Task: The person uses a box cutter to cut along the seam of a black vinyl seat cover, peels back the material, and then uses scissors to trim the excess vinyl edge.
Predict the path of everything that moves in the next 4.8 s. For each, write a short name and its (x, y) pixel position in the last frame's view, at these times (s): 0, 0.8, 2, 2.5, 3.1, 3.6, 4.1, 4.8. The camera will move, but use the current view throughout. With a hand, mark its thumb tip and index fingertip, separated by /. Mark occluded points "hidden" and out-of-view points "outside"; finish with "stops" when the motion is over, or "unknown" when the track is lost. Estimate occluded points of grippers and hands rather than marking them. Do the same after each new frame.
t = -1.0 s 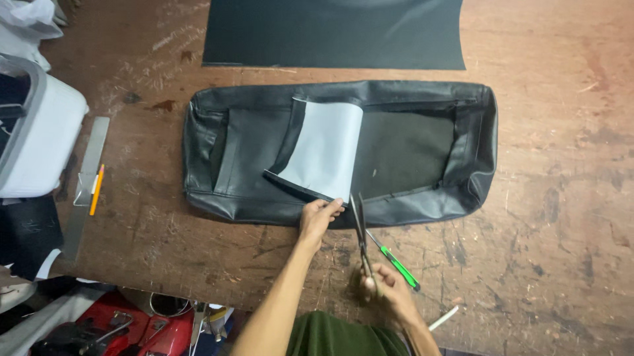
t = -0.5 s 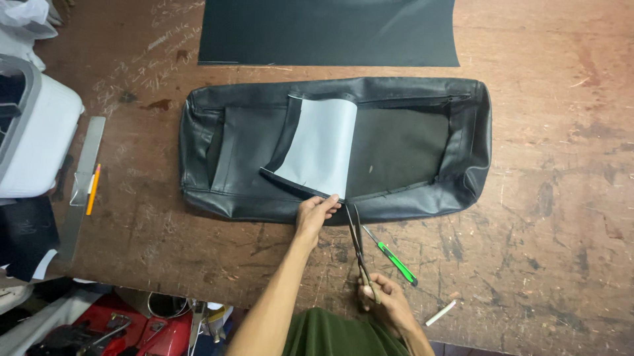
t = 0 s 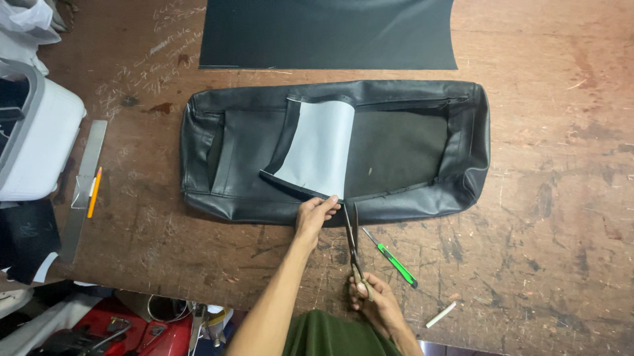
large metal scissors: (354, 255) (351, 252) (415, 262) (520, 261) (530, 276) stops
green box cutter: (392, 260) (392, 260) (392, 260) (392, 260) (396, 255) (389, 206) (386, 207) (381, 196)
left hand: (335, 197)/(335, 205) (335, 196)/(338, 205) (334, 196)/(338, 205) (341, 204)/(333, 208) (339, 222)/(335, 221) (351, 201)/(350, 196) (332, 200)/(334, 201) (346, 225)/(342, 223)
right hand: (359, 286)/(354, 283) (351, 282)/(350, 277) (408, 251)/(409, 248) (495, 284)/(510, 281) (391, 257)/(394, 244) (385, 199)/(387, 179) (376, 193)/(382, 172) (375, 188)/(372, 183)

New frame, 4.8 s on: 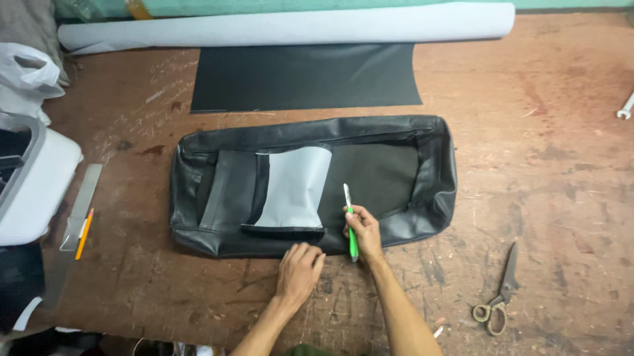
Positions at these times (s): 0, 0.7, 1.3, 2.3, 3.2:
green box cutter: (351, 225) (354, 238) (334, 248) (322, 253) (314, 255)
black vinyl seat cover: (313, 187) (307, 192) (317, 182) (308, 170) (306, 170)
left hand: (324, 257)/(320, 255) (329, 228)/(325, 239) (315, 221)/(313, 229) (305, 212)/(306, 222) (293, 205)/(293, 214)
right hand: (349, 216)/(346, 211) (349, 216)/(346, 210) (333, 213)/(327, 208) (323, 216)/(323, 210) (315, 220)/(316, 211)

